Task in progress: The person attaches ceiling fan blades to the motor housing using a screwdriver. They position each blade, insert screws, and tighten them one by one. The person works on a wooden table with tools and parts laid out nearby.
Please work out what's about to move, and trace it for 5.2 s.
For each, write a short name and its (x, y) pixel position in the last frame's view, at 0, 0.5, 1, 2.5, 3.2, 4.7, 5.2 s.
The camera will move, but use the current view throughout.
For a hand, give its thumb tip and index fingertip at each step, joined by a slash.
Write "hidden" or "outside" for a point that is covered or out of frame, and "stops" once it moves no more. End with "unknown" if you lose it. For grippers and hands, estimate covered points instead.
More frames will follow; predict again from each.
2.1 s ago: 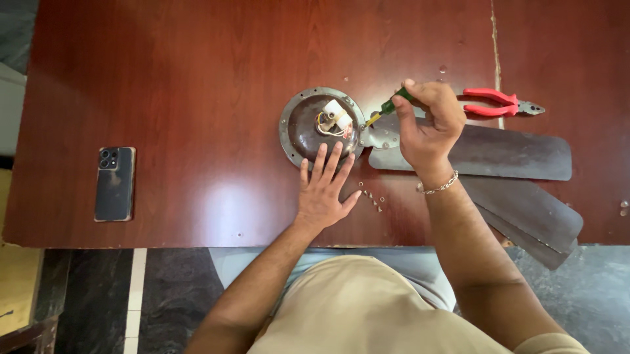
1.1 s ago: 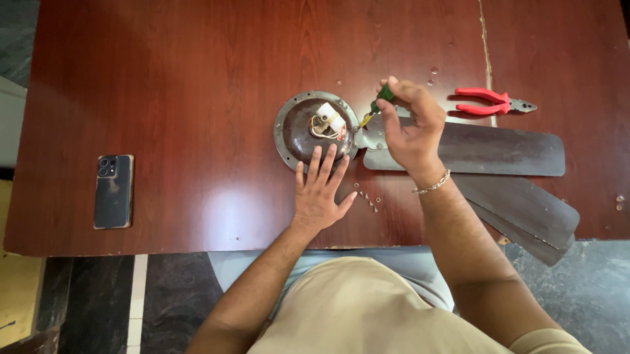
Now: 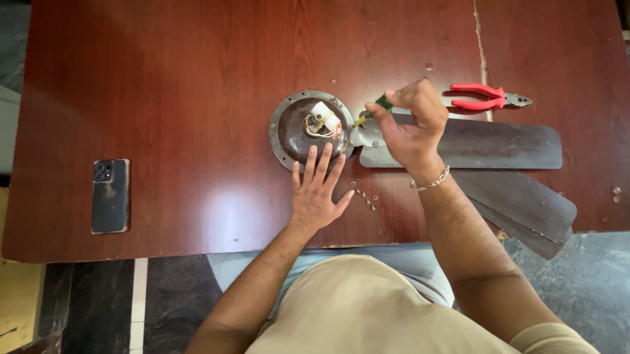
green-handled screwdriver: (374, 109) (379, 101) (380, 104) (377, 99) (383, 110) (408, 182) (408, 182)
dark metal fan blade: (463, 144) (463, 144) (463, 144) (463, 144) (463, 144) (349, 37) (280, 40)
dark metal fan blade: (490, 189) (490, 189) (490, 189) (490, 189) (490, 189) (490, 189) (488, 175)
left hand: (350, 193)/(341, 156) (350, 192)/(342, 155) (351, 191)/(342, 155) (350, 192)/(343, 155) (351, 192)/(342, 155) (355, 195)/(353, 172) (352, 195)/(348, 164)
right hand: (369, 102)/(386, 93) (386, 97)/(397, 84) (382, 93)/(399, 88) (378, 100)/(390, 79) (379, 100)/(399, 97) (423, 172)/(443, 149) (431, 178)/(430, 125)

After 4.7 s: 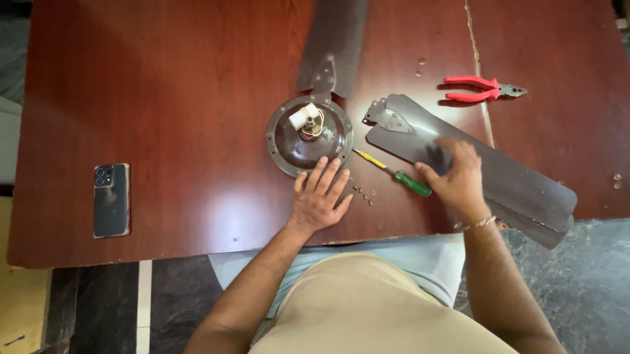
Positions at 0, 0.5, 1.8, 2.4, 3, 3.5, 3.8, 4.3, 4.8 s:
dark metal fan blade: (335, 34) (265, 40) (259, 54) stops
dark metal fan blade: (482, 172) (479, 170) (461, 154) stops
left hand: (349, 194)/(346, 170) (346, 194)/(341, 163) (348, 195)/(345, 162) (348, 194)/(345, 162) (347, 195)/(344, 162) (360, 211)/(355, 208) (368, 213)/(363, 211) (358, 213)/(363, 206) (356, 209)/(358, 203)
right hand: (418, 169)/(437, 144) (425, 174)/(423, 120) (423, 183)/(401, 132) (377, 206)/(371, 197) (377, 196)/(374, 192) (379, 203)/(379, 199) (377, 203)/(377, 201) (370, 199)/(372, 196) (369, 203)/(367, 199)

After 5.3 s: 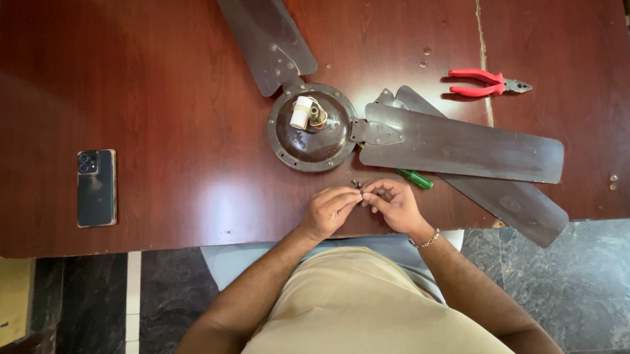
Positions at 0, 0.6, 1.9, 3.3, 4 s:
small metal screw: (362, 194) (362, 192) (365, 140) (351, 130) (351, 128)
small metal washer: (360, 196) (361, 192) (365, 140) hidden hidden
left hand: (358, 201)/(358, 195) (360, 198)/(359, 188) (360, 177)/(344, 143) (345, 179)/(342, 143) (345, 178)/(343, 142)
right hand: (367, 196)/(364, 193) (368, 194)/(365, 191) (373, 143)/(373, 135) (354, 137)/(356, 127) (352, 135)/(356, 129)

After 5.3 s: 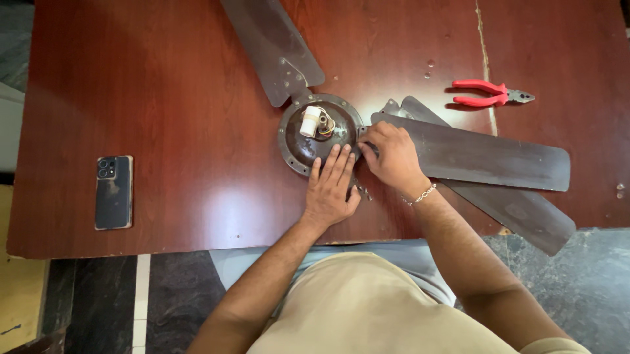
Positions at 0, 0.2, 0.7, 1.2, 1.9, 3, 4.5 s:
green-handled screwdriver: hidden hidden hidden hidden (413, 179) (424, 129) (396, 124)
right hand: (360, 145)/(363, 142) (359, 145)/(365, 143) (360, 145)/(365, 142) (360, 146)/(363, 144) (402, 194)/(411, 180) (434, 128)/(479, 110) (385, 126)/(419, 108)

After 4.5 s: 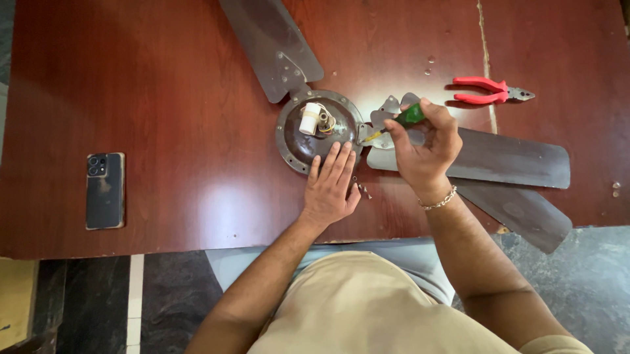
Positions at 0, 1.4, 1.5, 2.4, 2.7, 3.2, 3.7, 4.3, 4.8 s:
green-handled screwdriver: (398, 122) (386, 125) (382, 126) (393, 117) (389, 123) (389, 124) (386, 128) (416, 193) (386, 183)
left hand: (354, 186)/(351, 152) (353, 188)/(351, 154) (353, 188)/(351, 154) (353, 187)/(352, 153) (353, 187)/(351, 153) (353, 188)/(352, 154) (352, 187)/(352, 154) (349, 187)/(356, 170) (354, 186)/(351, 185)
right hand: (385, 124)/(421, 106) (386, 128)/(402, 113) (381, 128)/(395, 113) (389, 117)/(414, 98) (389, 126)/(415, 110) (386, 126)/(410, 113) (385, 129)/(409, 115) (431, 201)/(452, 196) (380, 194)/(384, 186)

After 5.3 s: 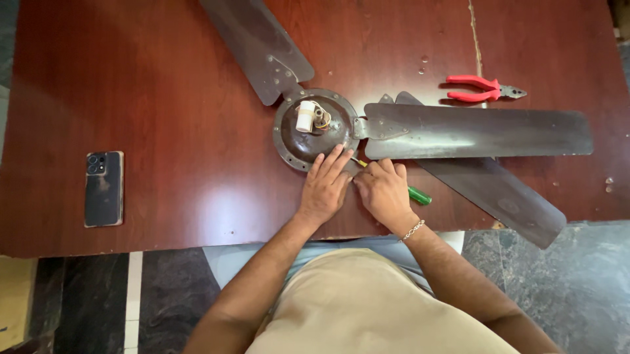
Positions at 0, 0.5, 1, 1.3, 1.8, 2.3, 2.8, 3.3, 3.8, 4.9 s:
dark metal fan blade: (251, 38) (251, 38) (251, 38) (251, 38) (251, 38) (251, 38) (251, 38) (253, 32) stops
dark metal fan blade: (474, 132) (474, 132) (474, 132) (474, 132) (474, 132) (474, 132) (474, 132) (463, 117) (458, 114) (465, 133)
small metal screw: (355, 180) (357, 178) (358, 173) (357, 174) (358, 175) (358, 174) (389, 141) (395, 119) (394, 117) (387, 135)
left hand: (349, 179)/(348, 175) (349, 179)/(348, 174) (351, 170)/(356, 170) (350, 171)/(357, 173) (353, 178)/(357, 173) (353, 178)/(355, 172) (346, 167)/(307, 136) (339, 173)/(281, 126) (335, 167)/(280, 117) (331, 132)/(310, 105)
right hand: (356, 182)/(358, 179) (362, 183)/(362, 180) (363, 182)/(366, 175) (361, 182)/(361, 173) (362, 180)/(362, 174) (361, 181)/(361, 169) (390, 144)/(395, 141) (398, 120)/(403, 119) (397, 120)/(402, 119) (392, 136)/(397, 134)

